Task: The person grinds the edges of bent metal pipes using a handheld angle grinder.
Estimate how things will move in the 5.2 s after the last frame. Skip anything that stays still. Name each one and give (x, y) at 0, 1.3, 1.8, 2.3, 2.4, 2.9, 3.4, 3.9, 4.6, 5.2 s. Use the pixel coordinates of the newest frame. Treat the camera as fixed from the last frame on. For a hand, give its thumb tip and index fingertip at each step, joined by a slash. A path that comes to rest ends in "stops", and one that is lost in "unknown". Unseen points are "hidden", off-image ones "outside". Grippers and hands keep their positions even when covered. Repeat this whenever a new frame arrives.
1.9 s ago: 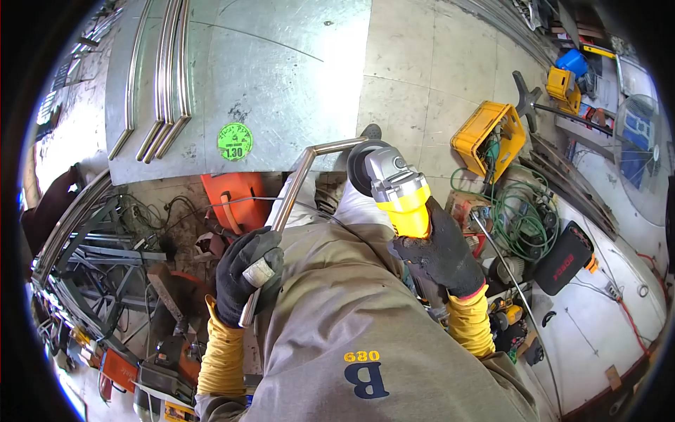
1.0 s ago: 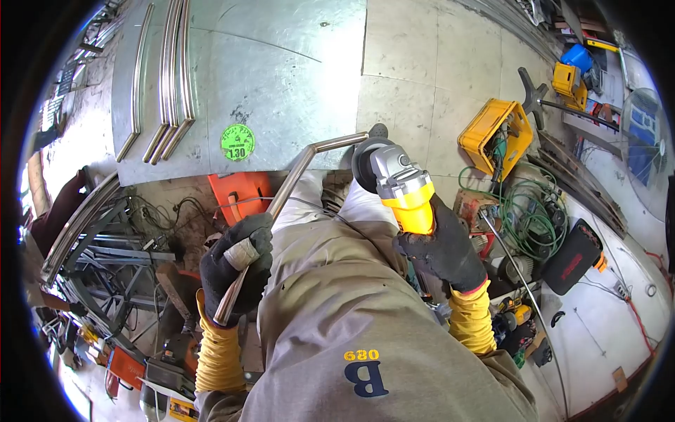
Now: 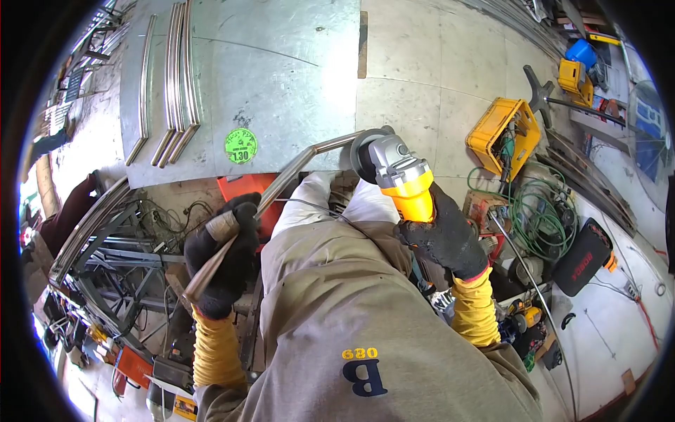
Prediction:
bent steel pipe: (270, 194) (254, 151) (252, 152) (250, 148) (250, 146) (251, 140) (263, 180) (278, 202) (256, 153) (255, 137)
left hand: (247, 228)/(247, 204) (188, 151)/(211, 134) (193, 159)/(213, 142) (184, 136)/(210, 125) (187, 132)/(212, 123) (187, 124)/(211, 115) (232, 195)/(236, 179) (259, 235)/(259, 214) (189, 157)/(212, 143) (188, 115)/(212, 111)

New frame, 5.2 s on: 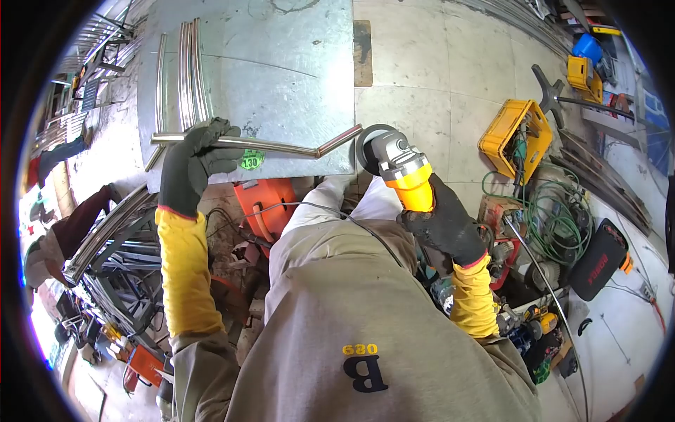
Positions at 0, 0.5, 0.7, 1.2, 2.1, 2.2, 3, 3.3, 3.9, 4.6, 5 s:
bent steel pipe: (262, 145) (281, 115) (281, 116) (286, 117) (304, 133) stops
yellow angle grinder: (405, 171) (420, 186) (416, 186) (406, 193) (398, 187) (398, 187) (400, 185) (401, 186) (401, 186) (400, 190) (402, 178)
left hand: (200, 125)/(222, 122) (242, 68)/(245, 78) (243, 67)/(245, 77) (242, 71)/(227, 75) (296, 111)/(296, 86) (296, 112)/(296, 87) (293, 111)/(295, 85) stops
right hand: (400, 218)/(409, 183) (413, 227)/(422, 194) (410, 229)/(420, 196) (399, 238)/(412, 199) (391, 234)/(406, 200) (392, 233)/(406, 198) (393, 233)/(406, 189) (395, 233)/(408, 200) (396, 231)/(413, 200) (393, 239)/(409, 195) (398, 226)/(410, 190)

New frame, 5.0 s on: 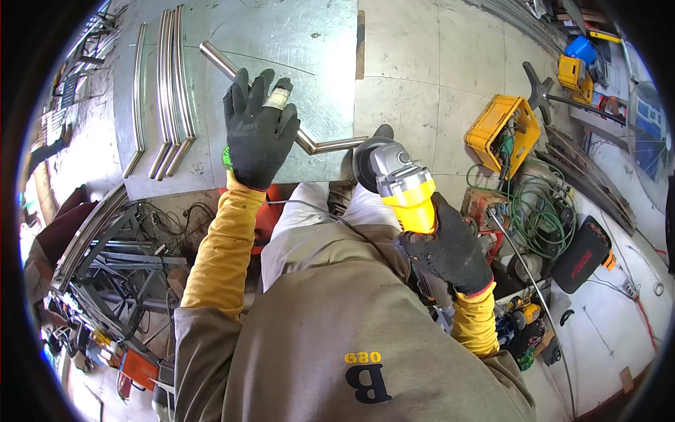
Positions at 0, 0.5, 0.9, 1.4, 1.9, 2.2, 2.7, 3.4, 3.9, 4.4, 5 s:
bent steel pipe: (301, 137) (288, 125) (303, 129) (310, 218) (302, 190) (310, 187) (307, 196) (307, 200) stops
yellow angle grinder: (406, 189) (452, 195) (467, 205) (465, 197) (428, 194) (412, 203) (397, 212) (392, 211) (391, 207) (393, 202) (397, 202)
left hand: (286, 113)/(289, 84) (276, 118)/(286, 85) (291, 122)/(308, 109) (291, 221)/(297, 210) (307, 194)/(307, 190) (310, 190)/(304, 181) (303, 192)/(302, 179) (298, 195)/(298, 190) stops
right hand: (402, 239)/(414, 201) (439, 232)/(445, 206) (445, 238)/(456, 211) (451, 233)/(457, 205) (427, 239)/(432, 200) (418, 248)/(419, 210) (400, 258)/(409, 222) (397, 257)/(406, 221) (400, 254)/(406, 217) (399, 251)/(406, 214) (404, 249)/(408, 214)

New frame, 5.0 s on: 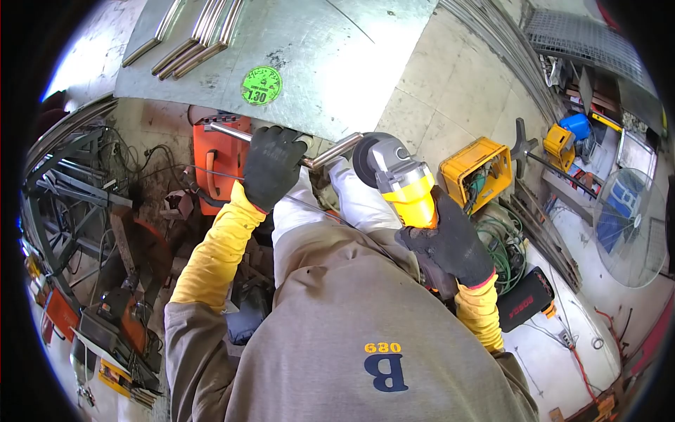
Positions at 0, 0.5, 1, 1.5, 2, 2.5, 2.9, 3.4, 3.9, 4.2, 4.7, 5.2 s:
bent steel pipe: (307, 162) (307, 162) (310, 162) (307, 160) (307, 158) (306, 153) (303, 149) (305, 152) (306, 159) stops

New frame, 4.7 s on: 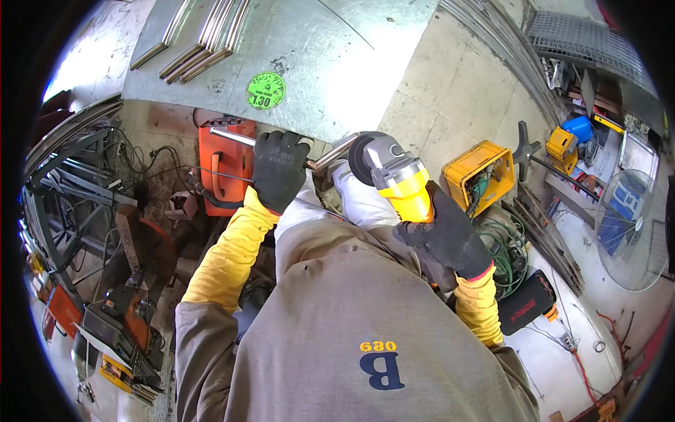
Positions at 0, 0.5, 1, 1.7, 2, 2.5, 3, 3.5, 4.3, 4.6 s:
bent steel pipe: (311, 165) (312, 160) (309, 154) (303, 143) (302, 140) (301, 135) (299, 132) (298, 131) (297, 134) (298, 140)
left hand: (298, 158)/(305, 148) (305, 161)/(309, 152) (308, 160)/(314, 155) (308, 156)/(308, 152) (306, 155)/(303, 152) (305, 153)/(301, 153) (306, 153)/(298, 158) (309, 149)/(299, 164) (302, 151)/(300, 151) (302, 148)/(296, 147)

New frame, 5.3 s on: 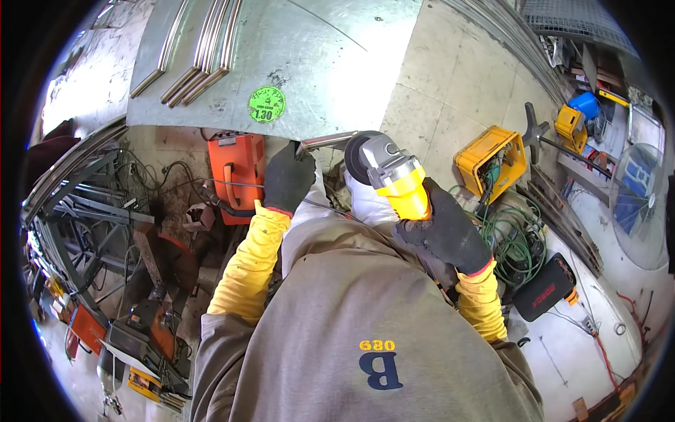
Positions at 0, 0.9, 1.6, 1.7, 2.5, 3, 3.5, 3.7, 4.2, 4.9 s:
bent steel pipe: (304, 147) (300, 142) (298, 134) (291, 120) (270, 165) (321, 146) (318, 152) stops
yellow angle grinder: (398, 176) (394, 183) (475, 173) (504, 180) (410, 203) (413, 204) (405, 199) (403, 201) (403, 199) (406, 193)
left hand: (308, 154)/(304, 153) (310, 155)/(301, 163) (309, 143)/(302, 145) (297, 135)/(297, 130) (330, 109)/(318, 131) (322, 154)/(313, 169) (315, 160)/(313, 168) (320, 164)/(320, 159) (317, 168)/(317, 166) (318, 164)/(319, 167)
right hand: (397, 228)/(402, 189) (395, 229)/(401, 192) (459, 215)/(463, 186) (483, 214)/(488, 186) (399, 241)/(416, 209) (407, 244)/(424, 208) (405, 242)/(417, 208) (403, 246)/(413, 210) (402, 244)/(412, 205) (407, 237)/(416, 204)

